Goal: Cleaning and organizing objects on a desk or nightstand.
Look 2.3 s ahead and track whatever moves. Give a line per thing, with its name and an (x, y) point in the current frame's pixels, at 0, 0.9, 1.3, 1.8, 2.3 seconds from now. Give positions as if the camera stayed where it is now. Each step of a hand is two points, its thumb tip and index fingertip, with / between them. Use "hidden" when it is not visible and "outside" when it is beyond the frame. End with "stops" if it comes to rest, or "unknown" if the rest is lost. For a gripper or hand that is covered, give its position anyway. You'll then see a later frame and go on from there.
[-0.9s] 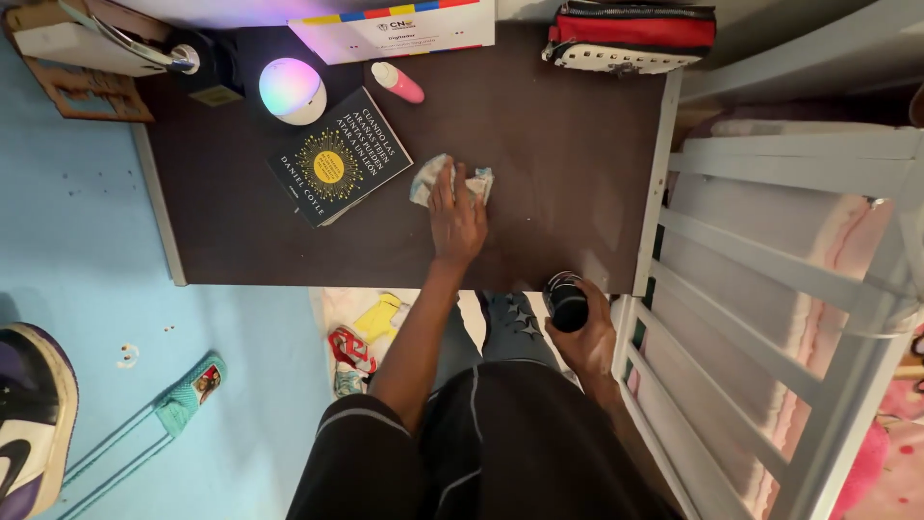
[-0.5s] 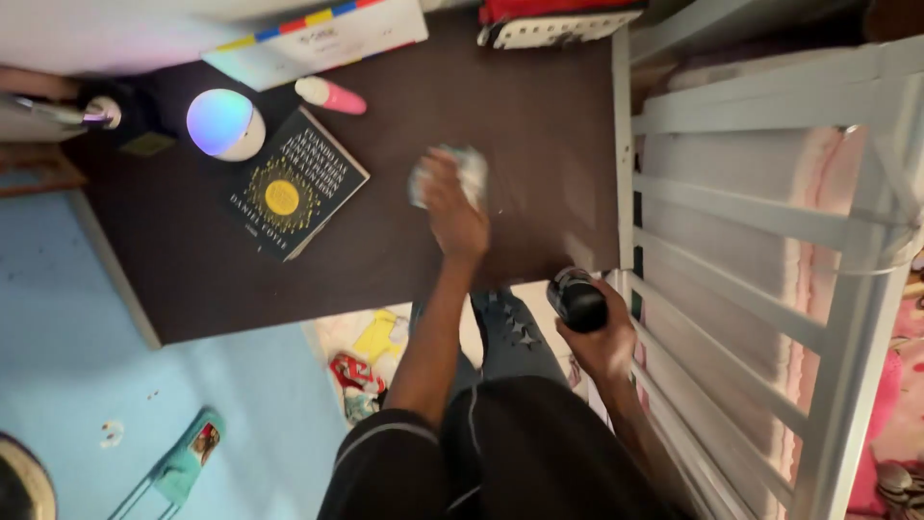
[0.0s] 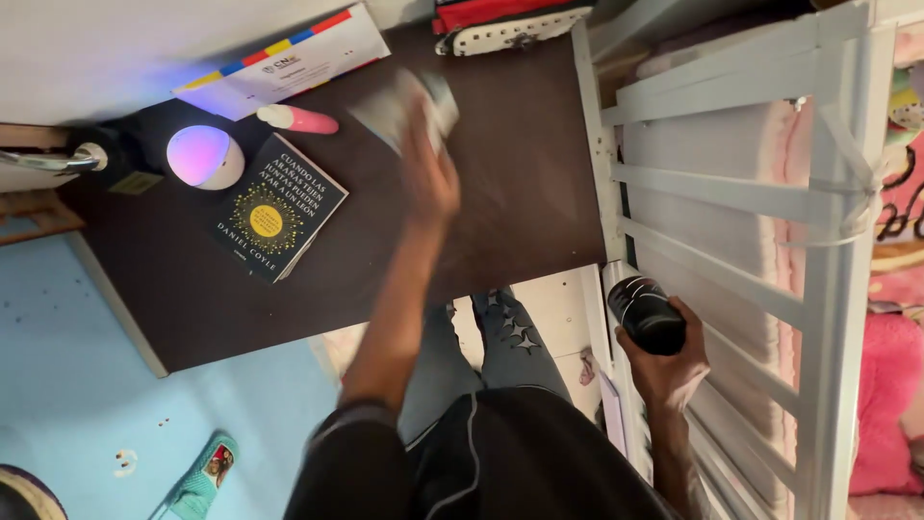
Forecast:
white cleaning cloth: (406, 110) (245, 323) (338, 277) (541, 365) (208, 319)
black bottle: (647, 315) (580, 312) (565, 330) (583, 335) (528, 346)
left hand: (439, 146)/(418, 100) (259, 348)/(236, 334) (389, 271)/(357, 261) (526, 346)/(537, 345) (233, 326)/(205, 332)
right hand: (623, 327)/(675, 299) (560, 328)/(597, 294) (550, 347)/(582, 312) (563, 351)/(600, 320) (516, 365)/(542, 327)

